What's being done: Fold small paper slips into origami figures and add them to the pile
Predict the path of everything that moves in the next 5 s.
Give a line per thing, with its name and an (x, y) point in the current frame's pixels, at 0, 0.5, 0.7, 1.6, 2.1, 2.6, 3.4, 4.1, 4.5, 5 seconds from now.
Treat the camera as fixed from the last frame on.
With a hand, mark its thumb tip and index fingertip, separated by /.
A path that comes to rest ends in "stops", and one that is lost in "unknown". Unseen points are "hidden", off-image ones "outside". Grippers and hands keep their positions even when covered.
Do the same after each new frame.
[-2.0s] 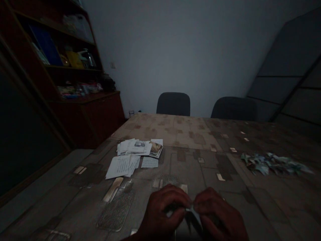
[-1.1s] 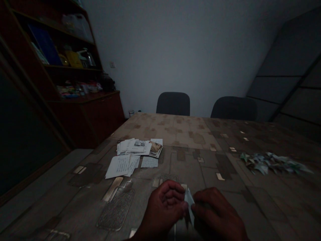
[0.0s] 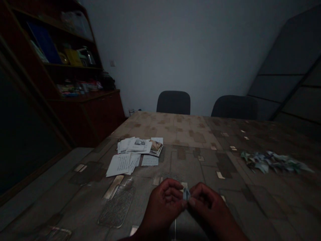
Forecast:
left hand: (188, 204)/(181, 192) (188, 202)/(181, 188) (189, 203)/(181, 188) (188, 205)/(182, 186) (180, 206)/(184, 189) (187, 206)/(187, 205) (190, 205)/(183, 207) (188, 195)/(185, 193) (191, 198)/(186, 191) (192, 203)/(185, 188)
right hand: (187, 199)/(194, 205) (187, 195)/(194, 197) (186, 198)/(194, 197) (190, 200)/(196, 210) (189, 205)/(190, 209) (191, 201)/(193, 206) (189, 197)/(189, 201) (193, 189)/(193, 199) (192, 197)/(189, 191) (191, 199)/(190, 193)

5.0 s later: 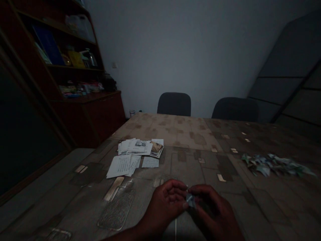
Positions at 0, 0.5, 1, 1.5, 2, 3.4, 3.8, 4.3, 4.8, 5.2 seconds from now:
pale blue-gray origami figure: (190, 200) (189, 198) (189, 199) (190, 198) (190, 199) (189, 204) (190, 207) (190, 207) (188, 198) (193, 202)
left hand: (193, 206)/(186, 191) (192, 204)/(185, 189) (192, 205)/(187, 193) (193, 204)/(184, 199) (188, 197)/(183, 197) (184, 202)/(185, 206) (183, 203)/(189, 213) (183, 202)/(183, 207) (183, 195)/(183, 197) (185, 198)/(185, 193)
right hand: (192, 202)/(191, 196) (192, 204)/(192, 206) (193, 204)/(191, 206) (194, 197)/(192, 198) (195, 197)/(192, 199) (195, 202)/(192, 203) (196, 202)/(197, 209) (197, 205)/(193, 205) (192, 202)/(191, 206) (194, 196)/(194, 199)

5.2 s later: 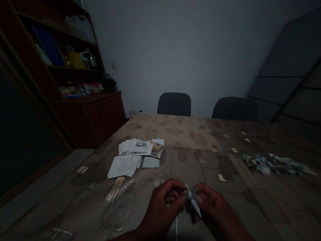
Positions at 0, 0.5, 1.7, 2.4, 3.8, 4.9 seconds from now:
left hand: (186, 197)/(186, 193) (187, 201)/(187, 200) (191, 201)/(185, 205) (193, 197)/(184, 199) (165, 161)/(169, 157) (147, 151)/(148, 143)
right hand: (195, 196)/(195, 199) (194, 198)/(192, 204) (197, 197)/(193, 202) (191, 199)/(189, 203) unknown

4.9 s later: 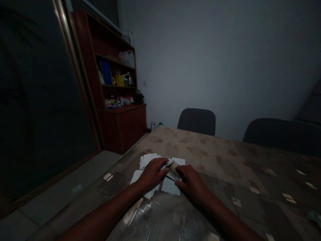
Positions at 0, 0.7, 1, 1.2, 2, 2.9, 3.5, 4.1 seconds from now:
paper slip with tan picture: (175, 169) (176, 169) (186, 167) (197, 181) (216, 240) outside outside outside
left hand: (167, 170)/(169, 161) (171, 173)/(172, 166) (170, 172)/(172, 169) (168, 169)/(172, 163) outside outside outside outside
right hand: (179, 183)/(175, 172) (180, 175)/(177, 180) (192, 166)/(188, 168) (206, 174)/(204, 175) outside outside outside (216, 240)/outside

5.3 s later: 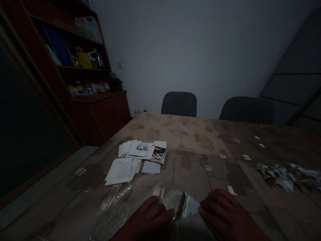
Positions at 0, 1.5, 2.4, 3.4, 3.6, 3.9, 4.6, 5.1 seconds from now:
right hand: (208, 215)/(199, 212) (198, 217)/(190, 213) (211, 212)/(206, 219) (199, 206)/(194, 215) (197, 207)/(192, 213) (199, 206)/(187, 205) (194, 214)/(201, 222) (192, 207)/(197, 215)

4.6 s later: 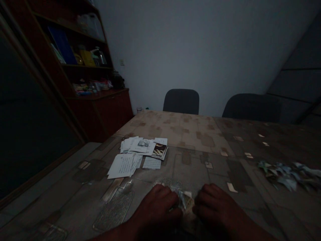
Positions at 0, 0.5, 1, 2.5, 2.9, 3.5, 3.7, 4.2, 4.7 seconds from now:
paper slip with tan picture: (186, 203) (183, 204) (183, 204) (188, 202) (181, 215) (185, 213) (184, 216) (187, 209) (186, 214)
left hand: (180, 212)/(174, 216) (175, 211)/(173, 214) (174, 211)/(171, 212) (181, 207)/(184, 211) (179, 212)/(184, 218) (175, 213)/(182, 216) (176, 213)/(182, 217) (169, 205)/(175, 213) (177, 204)/(181, 206)
right hand: (193, 209)/(199, 216) (191, 202)/(196, 210) (190, 199)/(196, 206) unknown

